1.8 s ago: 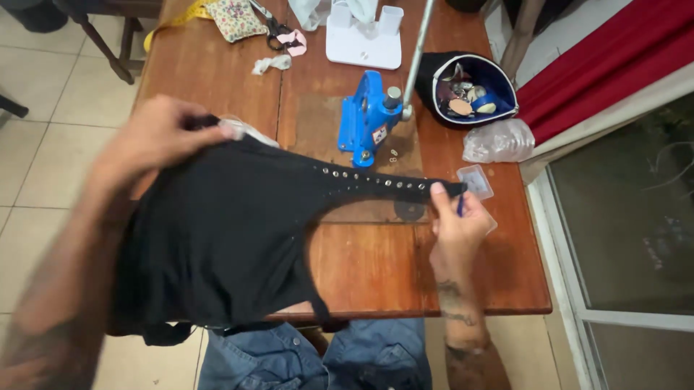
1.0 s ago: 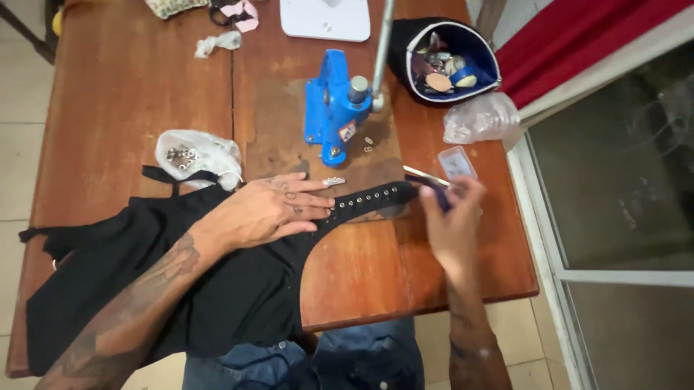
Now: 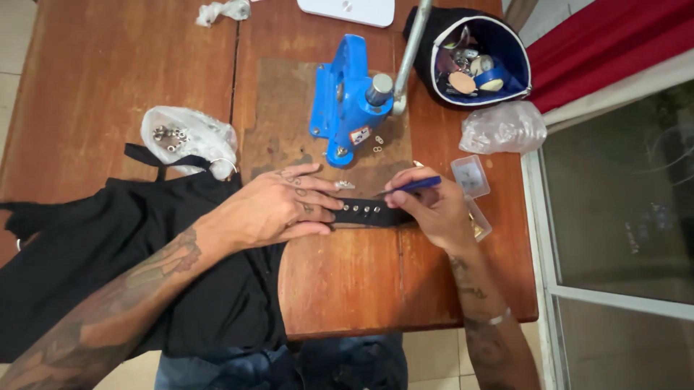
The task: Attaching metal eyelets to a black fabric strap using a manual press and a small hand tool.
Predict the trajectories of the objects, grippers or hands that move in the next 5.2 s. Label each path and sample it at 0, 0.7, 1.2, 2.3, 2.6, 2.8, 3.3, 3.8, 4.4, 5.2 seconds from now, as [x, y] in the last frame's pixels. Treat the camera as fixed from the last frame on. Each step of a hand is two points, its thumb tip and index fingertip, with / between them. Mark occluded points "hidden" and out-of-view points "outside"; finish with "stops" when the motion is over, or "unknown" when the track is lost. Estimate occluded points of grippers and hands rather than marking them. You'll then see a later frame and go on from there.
black garment with eyelet strap: [184, 292] [157, 249] [152, 242] [153, 234] [154, 231] [153, 230] [153, 228] [152, 231] stops
blue-handled thread snips: [410, 187] [382, 211] [375, 207] [359, 232] [359, 230] [358, 229] [360, 229] [368, 227] [354, 235] [354, 239]
left hand: [333, 232]/[333, 221] [336, 220]/[348, 204] [336, 225]/[352, 210] stops
right hand: [393, 193]/[395, 184] [382, 217]/[375, 201] [380, 214]/[383, 199] [348, 231]/[366, 246] [349, 229]/[366, 246] [349, 228]/[366, 245] [351, 226]/[368, 246] [360, 225]/[374, 243] [343, 233]/[359, 244] [343, 236]/[360, 251]

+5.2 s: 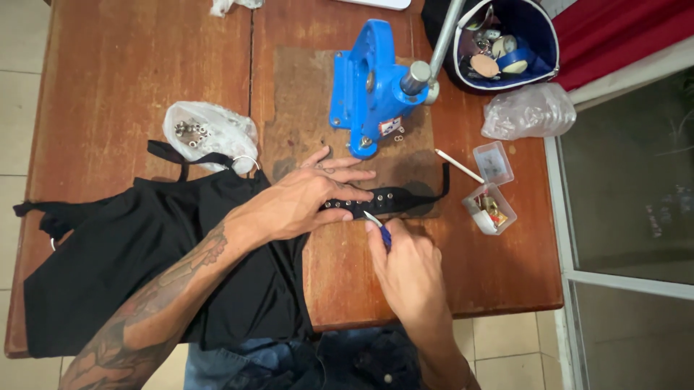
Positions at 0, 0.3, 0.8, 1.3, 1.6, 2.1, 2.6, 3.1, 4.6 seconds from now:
blue-handled thread snips: [381, 229] [379, 224] [377, 224] [381, 224] [379, 223] [378, 221] [410, 214] [396, 211] [367, 227]
left hand: [350, 216]/[373, 199] [350, 217]/[372, 200] [350, 217]/[372, 200] [353, 219]/[376, 197] [350, 217]/[372, 199] [350, 215]/[372, 198] [351, 218]/[372, 199] [335, 216]/[352, 198] [333, 217]/[353, 200]
right hand: [369, 226]/[386, 240] [368, 222]/[381, 230] [367, 222]/[383, 235] [371, 215]/[383, 230] [367, 220]/[384, 234] [366, 219]/[382, 234] [393, 211]/[399, 218] [384, 210]/[392, 209] [357, 225]/[371, 239]

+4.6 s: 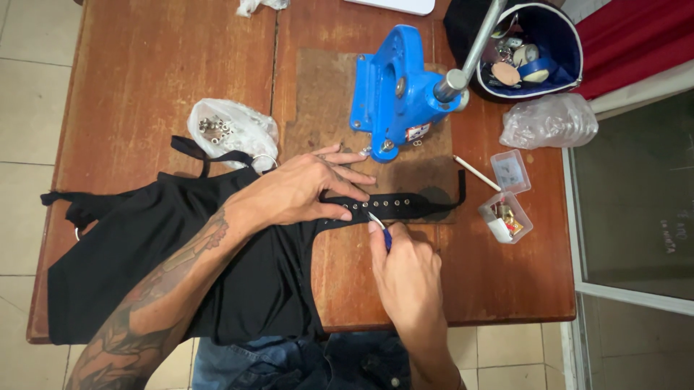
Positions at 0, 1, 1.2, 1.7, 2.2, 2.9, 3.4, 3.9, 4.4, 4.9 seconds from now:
black garment with eyelet strap: [190, 217] [196, 248] [212, 311] [228, 320] [238, 318] [236, 319] stops
blue-handled thread snips: [383, 231] [418, 213] [423, 274] [421, 276] [400, 320] [393, 308] [390, 299] stops
left hand: [351, 219]/[371, 203] [317, 249]/[346, 227] [295, 292]/[329, 274] [319, 300]/[325, 279] [310, 295]/[321, 261] stops
right hand: [374, 228]/[386, 243] [405, 224]/[420, 206] [414, 274]/[421, 268] [407, 280]/[421, 272] [383, 320]/[399, 284] [379, 310]/[395, 323] [377, 298]/[399, 320] stops

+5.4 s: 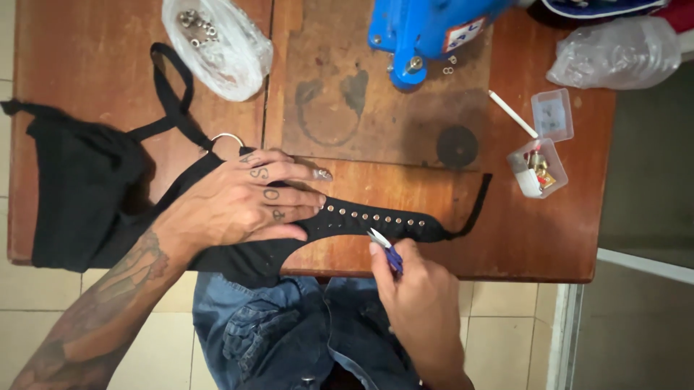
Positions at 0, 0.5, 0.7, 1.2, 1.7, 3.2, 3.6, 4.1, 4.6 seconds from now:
blue-handled thread snips: [387, 250] [383, 247] [381, 245] [380, 244] [382, 243] [375, 245] [371, 243] [372, 243] [378, 244]
right hand: [376, 252]/[395, 267] [370, 247]/[393, 266] [369, 245]/[392, 265] [367, 244]/[390, 264] [368, 241]/[393, 265] [363, 245]/[386, 263] [357, 242]/[381, 263] [358, 241]/[383, 262] [365, 245]/[385, 263]

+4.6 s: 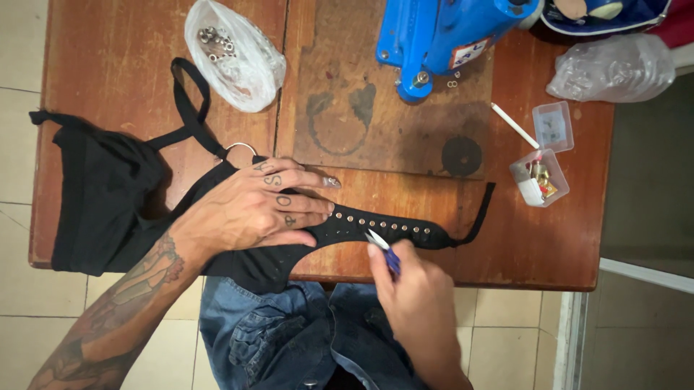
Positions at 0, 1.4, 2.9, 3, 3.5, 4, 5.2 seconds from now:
blue-handled thread snips: [386, 252] [371, 253] [358, 251] [359, 251] [371, 252] [349, 254] [522, 231]
right hand: [373, 253]/[393, 271] [358, 251]/[381, 270] [347, 251]/[370, 264] [348, 250]/[370, 264] [357, 249]/[378, 268] [338, 254]/[361, 265] [501, 228]/[515, 234]

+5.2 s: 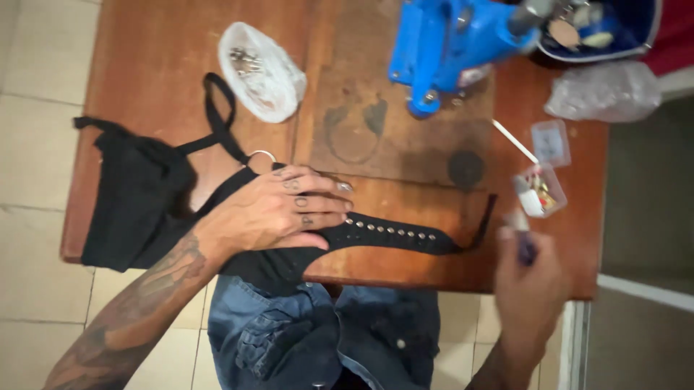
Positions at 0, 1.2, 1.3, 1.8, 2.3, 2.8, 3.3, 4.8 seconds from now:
black garment with eyelet strap: [244, 262] [283, 252] [283, 270] [277, 255] [278, 254] [277, 248] [278, 242] [281, 236]
blue-handled thread snips: [523, 238] [552, 231] stops
left hand: [331, 248]/[347, 214] [406, 178]/[406, 167] [409, 174]/[417, 152] [408, 174]/[391, 157] [397, 172]/[387, 160] [402, 167]/[399, 163] [416, 138]/[416, 139] [426, 75]/[405, 93]
right hand: [503, 236]/[516, 242] [414, 172]/[410, 157] [362, 147]/[357, 132] [254, 54]/[254, 61] [280, 80]/[272, 66] [444, 93]/[445, 96] [436, 146]/[431, 122] [446, 81]/[449, 89]

